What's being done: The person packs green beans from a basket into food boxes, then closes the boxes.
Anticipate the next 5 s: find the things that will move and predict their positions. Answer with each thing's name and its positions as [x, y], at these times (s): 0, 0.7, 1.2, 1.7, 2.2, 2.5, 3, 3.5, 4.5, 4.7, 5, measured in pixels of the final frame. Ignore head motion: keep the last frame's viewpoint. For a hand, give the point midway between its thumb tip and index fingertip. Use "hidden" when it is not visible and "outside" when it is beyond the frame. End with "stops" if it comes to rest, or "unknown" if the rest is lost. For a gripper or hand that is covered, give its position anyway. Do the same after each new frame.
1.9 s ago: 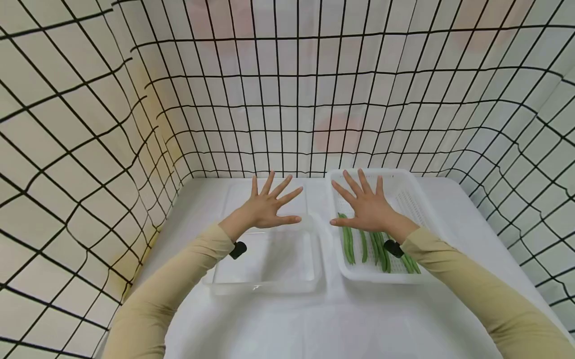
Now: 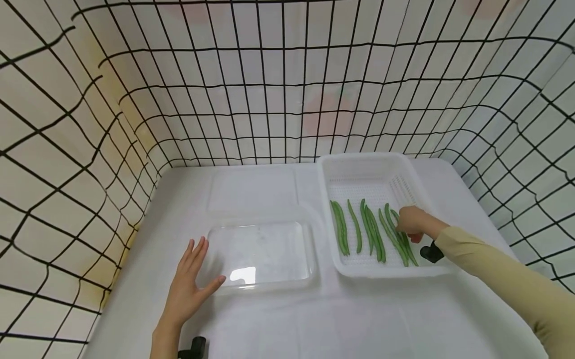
green bean: [406, 239] [398, 238] [350, 209] [254, 237] [230, 248] [215, 254] stops
green bean: [395, 230] [395, 230] [395, 230] [395, 230] [395, 230] [395, 230] [395, 230] [395, 230] [384, 230] [386, 218] [365, 204]
right hand: [404, 229] [395, 233] [350, 202] [257, 229] [231, 242] [240, 235] [306, 196] [375, 206] [384, 228] [383, 218] [366, 200]

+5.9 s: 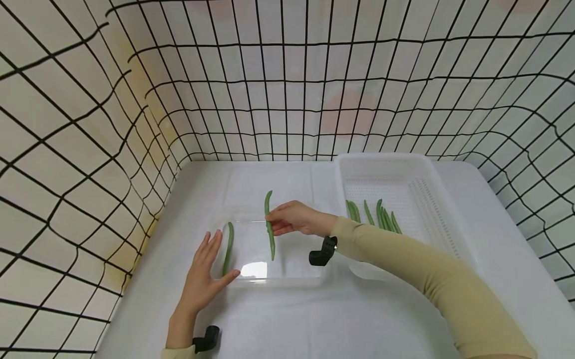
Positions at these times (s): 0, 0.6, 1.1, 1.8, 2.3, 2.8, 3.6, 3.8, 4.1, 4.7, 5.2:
green bean: [270, 225] [246, 245] stops
green bean: [406, 241] [406, 241] [406, 241] [406, 241] [406, 243] [405, 243] [367, 215] [352, 213] [321, 221] [274, 242] [263, 248]
right hand: [272, 220] [254, 238] [292, 212] [387, 207] [396, 228] [395, 231] [367, 200] [351, 198] [322, 204] [277, 226] [268, 228]

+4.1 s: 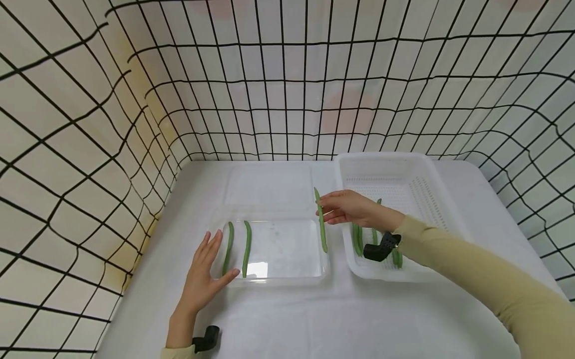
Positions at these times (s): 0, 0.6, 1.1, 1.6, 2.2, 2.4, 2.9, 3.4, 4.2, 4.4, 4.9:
green bean: [321, 220] [274, 242] [263, 248] [269, 248] stops
green bean: [396, 240] [396, 240] [396, 240] [396, 240] [396, 240] [396, 240] [396, 240] [394, 239] [390, 226] [388, 222] [377, 214]
right hand: [322, 204] [277, 225] [268, 228] [299, 208] [376, 206] [385, 213] [389, 215] [388, 228] [387, 216] [386, 211] [376, 203]

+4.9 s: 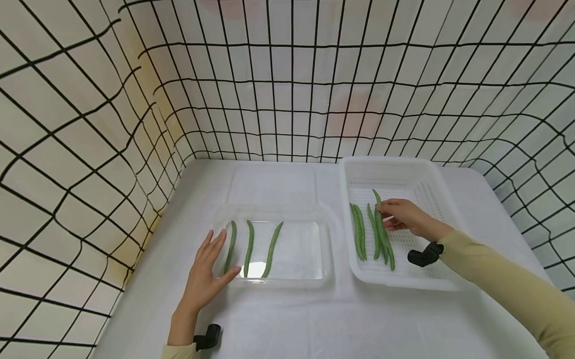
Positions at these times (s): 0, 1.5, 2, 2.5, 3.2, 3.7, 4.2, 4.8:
green bean: [381, 218] [278, 249] stops
green bean: [386, 240] [386, 240] [386, 240] [386, 240] [386, 240] [380, 241] [377, 242] [380, 229]
right hand: [381, 207] [293, 228] [312, 207] [356, 194] [391, 219] [375, 230] [374, 232] [381, 217]

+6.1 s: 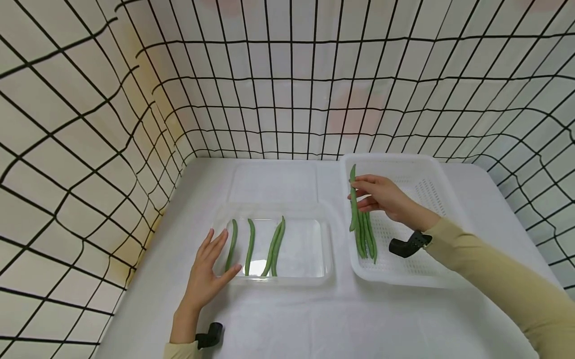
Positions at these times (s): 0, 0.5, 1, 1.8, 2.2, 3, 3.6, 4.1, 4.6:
green bean: [353, 198] [311, 215] [281, 246] stops
green bean: [372, 235] [372, 235] [372, 235] [372, 235] [372, 235] [365, 236] [372, 220] [359, 211] [319, 226]
right hand: [355, 183] [312, 200] [302, 215] [369, 197] [376, 216] [362, 225] [375, 208] [361, 199] [322, 211]

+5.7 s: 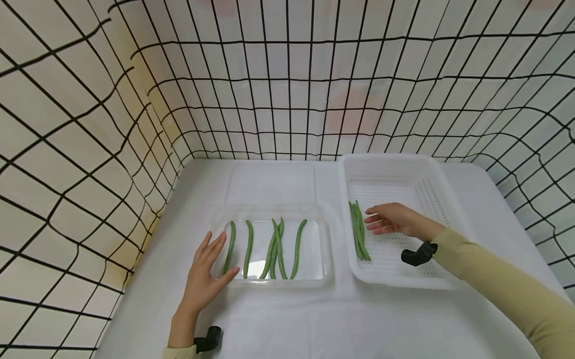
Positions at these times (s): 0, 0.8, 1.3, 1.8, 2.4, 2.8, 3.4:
green bean: [362, 230] [361, 230] [366, 228] [366, 218] [340, 223] [316, 234] [299, 253]
right hand: [371, 211] [359, 224] [363, 219] [361, 209] [336, 212] [314, 223] [316, 224]

